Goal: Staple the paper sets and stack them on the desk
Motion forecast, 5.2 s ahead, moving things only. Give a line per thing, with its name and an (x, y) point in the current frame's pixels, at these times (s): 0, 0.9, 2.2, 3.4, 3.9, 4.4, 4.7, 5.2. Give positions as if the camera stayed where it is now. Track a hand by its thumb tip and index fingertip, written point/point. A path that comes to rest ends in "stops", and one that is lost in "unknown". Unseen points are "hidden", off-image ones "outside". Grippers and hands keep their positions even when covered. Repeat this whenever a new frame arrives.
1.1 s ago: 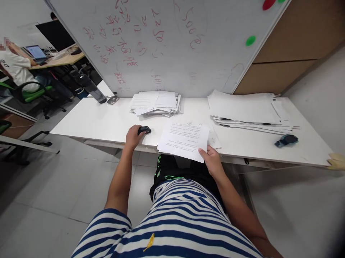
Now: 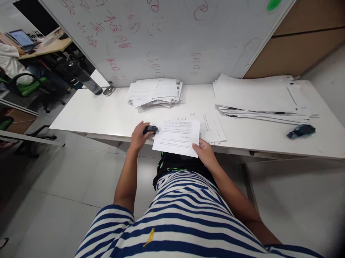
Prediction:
paper set with printed paragraphs: (177, 136) (174, 133) (196, 126) (200, 126) stops
left hand: (151, 132)/(150, 125) (161, 117)/(158, 114) (142, 123)/(146, 129) (149, 101)/(149, 99) (159, 88)/(159, 90) (170, 95)/(169, 94) (164, 92)/(168, 89) (165, 94)/(159, 89)
right hand: (192, 143)/(188, 140) (189, 142)/(188, 138) (215, 129)/(215, 128) (232, 132)/(248, 123) (232, 132)/(248, 124) stops

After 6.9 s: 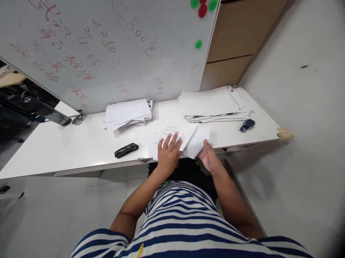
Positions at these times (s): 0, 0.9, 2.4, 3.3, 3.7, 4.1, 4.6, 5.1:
black stapler: (126, 150) (126, 150) (126, 150) (129, 151) (133, 153) (131, 154) (130, 153) (128, 151)
paper set with printed tables: (182, 139) (184, 154) (170, 133) (168, 149) (162, 153) (161, 153) (162, 153) (165, 150)
left hand: (179, 149)/(181, 140) (196, 170)/(198, 163) (160, 144)/(158, 141) (130, 153)/(125, 148) (136, 156)/(134, 151) (133, 143)/(134, 139) (149, 137)/(144, 132) (130, 145)/(135, 151)
right hand: (202, 139)/(194, 136) (197, 157)/(192, 155) (181, 138)/(181, 134) (178, 150)/(179, 148) (172, 152)/(172, 150) (173, 153)/(172, 148) (174, 153)/(175, 149) (180, 147)/(180, 149)

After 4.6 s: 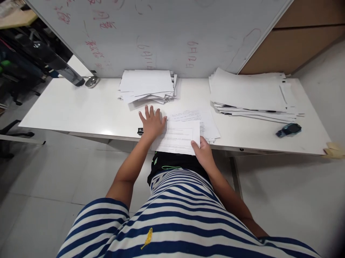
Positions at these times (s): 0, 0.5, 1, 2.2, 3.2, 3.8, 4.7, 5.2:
black stapler: (147, 131) (139, 123) stops
paper set with printed tables: (177, 137) (183, 136) (191, 126) (193, 121) stops
paper set with printed form: (146, 82) (146, 82) (146, 82) (147, 80) (143, 78) (144, 64) (186, 110) (183, 119)
left hand: (165, 116)/(160, 110) (144, 121)/(147, 129) (143, 119)/(145, 128) (143, 95)/(139, 89) (148, 90)/(146, 87) (139, 83)/(140, 88) (178, 116)/(174, 111) (176, 123)/(174, 122)
right hand: (192, 140)/(191, 135) (200, 135)/(199, 137) (209, 127)/(206, 124) (217, 129)/(233, 118) (217, 129)/(231, 119) (225, 120)/(240, 108) (197, 120)/(202, 109) (192, 127)/(196, 118)

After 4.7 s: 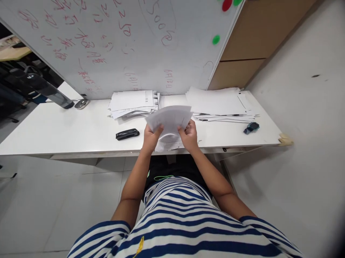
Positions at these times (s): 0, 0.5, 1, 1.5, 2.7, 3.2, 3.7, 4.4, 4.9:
black stapler: (127, 134) (127, 134) (127, 134) (132, 133) (142, 142) (140, 143) (136, 136) stops
paper set with printed form: (170, 120) (169, 127) (164, 125) (180, 139) (165, 146) (166, 147) (164, 145) (177, 146) (172, 132)
left hand: (163, 124)/(160, 122) (163, 131)/(162, 132) (155, 132)/(155, 129) (136, 136)/(131, 129) (145, 145)/(143, 140) (147, 129)/(143, 128) (133, 133)/(139, 133) (123, 135)/(127, 141) (123, 136)/(128, 141)
right hand: (179, 126)/(183, 118) (177, 134)/(180, 126) (178, 139)/(177, 132) (190, 144)/(189, 143) (174, 148)/(173, 146) (175, 147)/(175, 145) (174, 148)/(173, 144) (192, 145)/(189, 142) (187, 131)/(187, 131)

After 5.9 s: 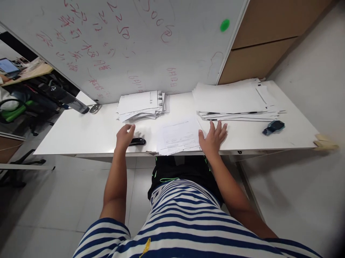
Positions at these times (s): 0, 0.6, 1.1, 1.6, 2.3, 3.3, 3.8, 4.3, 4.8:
paper set with a few text lines: (138, 102) (138, 102) (136, 101) (146, 111) (172, 136) (175, 137) (175, 137) (172, 149) (173, 151)
left hand: (134, 125)/(135, 127) (154, 106)/(143, 101) (148, 103)/(145, 102) unknown
right hand: (201, 131)/(210, 121) (201, 130)/(209, 121) (200, 130)/(210, 121) (198, 130)/(208, 121) (196, 138)/(196, 132) (188, 135)/(190, 131) (188, 141)/(190, 134) (185, 150)/(186, 149) (184, 154)/(185, 152)

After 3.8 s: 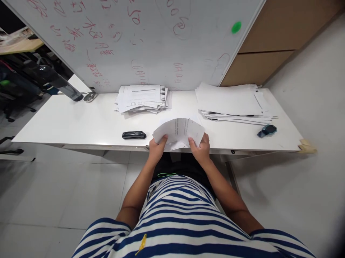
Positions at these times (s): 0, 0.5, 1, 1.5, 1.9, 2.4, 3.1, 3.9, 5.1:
black stapler: (134, 135) (137, 136) (139, 136) (142, 135) (144, 136) (148, 135) stops
paper set with a few text lines: (179, 132) (174, 144) (175, 146) (171, 146) (172, 146) (167, 146) (167, 145) (185, 137) (181, 133)
left hand: (166, 135)/(165, 135) (143, 138)/(139, 129) (141, 137)/(138, 132) (145, 137)/(143, 132) (145, 138)/(144, 132) (146, 126)/(145, 124) (139, 120)/(141, 119) (140, 127)/(143, 134) (135, 121)/(136, 127)
right hand: (191, 138)/(192, 131) (187, 146)/(186, 145) (185, 150)/(185, 148) (181, 152)/(181, 148) (181, 151)/(181, 147) (180, 146)/(177, 144) (180, 147)/(178, 143) (202, 139)/(199, 137) (209, 134)/(212, 127)

